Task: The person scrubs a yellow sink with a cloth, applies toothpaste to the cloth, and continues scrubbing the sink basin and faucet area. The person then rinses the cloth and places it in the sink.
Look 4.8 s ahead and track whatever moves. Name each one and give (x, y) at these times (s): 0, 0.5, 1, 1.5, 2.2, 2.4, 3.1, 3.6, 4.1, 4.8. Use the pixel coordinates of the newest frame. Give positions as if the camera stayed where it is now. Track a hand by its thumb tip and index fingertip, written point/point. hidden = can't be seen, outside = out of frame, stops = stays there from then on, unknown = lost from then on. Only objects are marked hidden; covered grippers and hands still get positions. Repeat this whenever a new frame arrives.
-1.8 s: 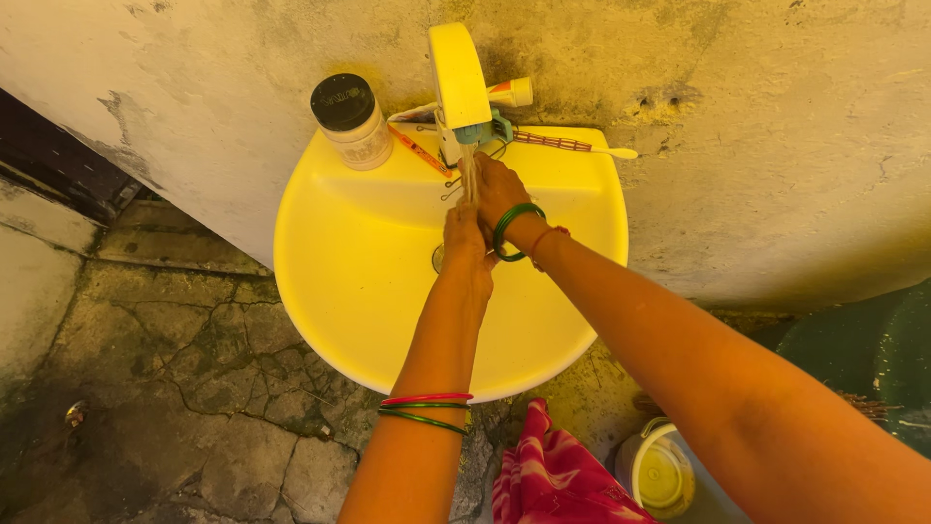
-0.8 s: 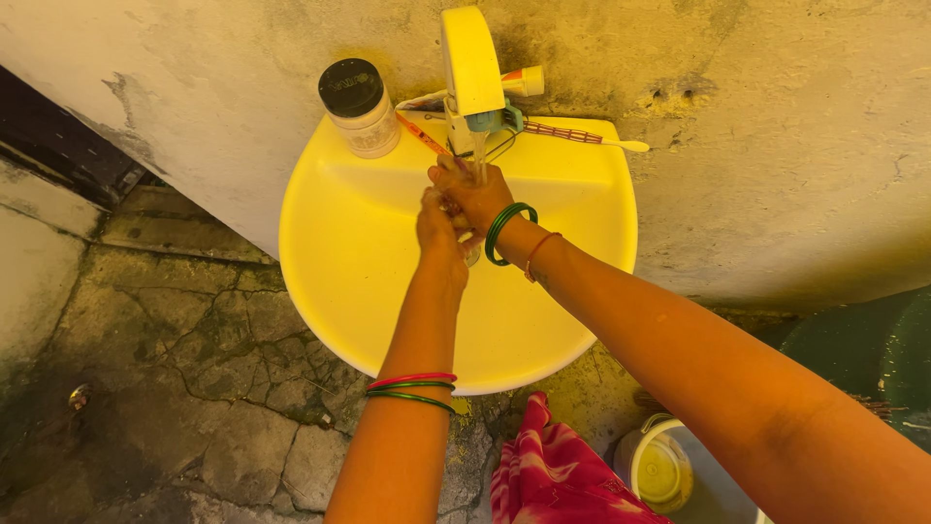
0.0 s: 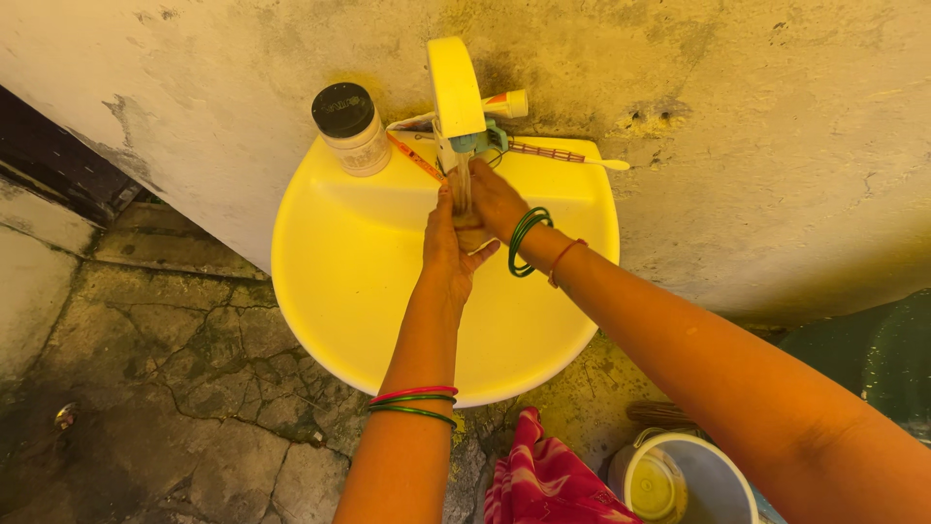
small brownish cloth: (468, 226) (466, 204) (453, 219) (444, 219) (448, 219) (459, 238) (485, 291) (509, 269) (419, 285) (407, 282)
blue tap handle: (498, 137) (498, 137) (496, 130) (496, 122) (495, 102) (492, 113) stops
left hand: (440, 187)/(467, 197) (478, 190)/(477, 192) (476, 217)/(461, 204) (465, 221)/(449, 209) (468, 219)/(442, 210) (429, 189)/(454, 207) (420, 272)/(406, 251) (362, 296)/(356, 260) (330, 280)/(336, 246) (326, 272)/(328, 231)
right hand: (468, 185)/(461, 184) (489, 178)/(481, 167) (508, 139)/(494, 119) (500, 137)/(500, 104) (493, 113)/(506, 89) (474, 164)/(482, 151) (490, 309)/(467, 292) (472, 303)/(458, 281) (414, 305)/(404, 293) (411, 301)/(403, 287)

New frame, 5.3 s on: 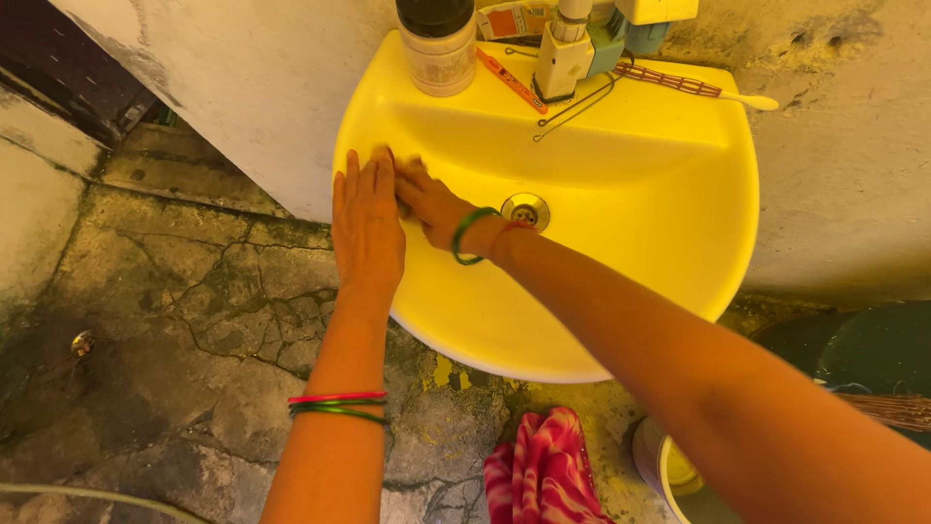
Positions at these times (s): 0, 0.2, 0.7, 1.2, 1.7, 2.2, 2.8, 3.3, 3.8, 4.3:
small brownish cloth: (403, 182) (453, 176) (404, 152) (515, 166) (477, 160) (440, 228) (382, 135) (477, 292) (442, 232) (463, 222)
left hand: (383, 199)/(381, 154) (378, 202)/(380, 152) (382, 212)/(377, 159) (384, 212)/(377, 163) (384, 213)/(379, 163) (390, 196)/(381, 155) (398, 181)/(377, 151) (405, 183)/(379, 156) stops
right hand: (424, 215)/(387, 182) (462, 200)/(439, 177) (421, 166)/(398, 151) (529, 194)/(518, 157) (489, 198)/(474, 143) (457, 240)/(436, 223) (403, 184)/(387, 144) (491, 293)/(481, 291) (462, 257)/(440, 241) (473, 252)/(453, 227)

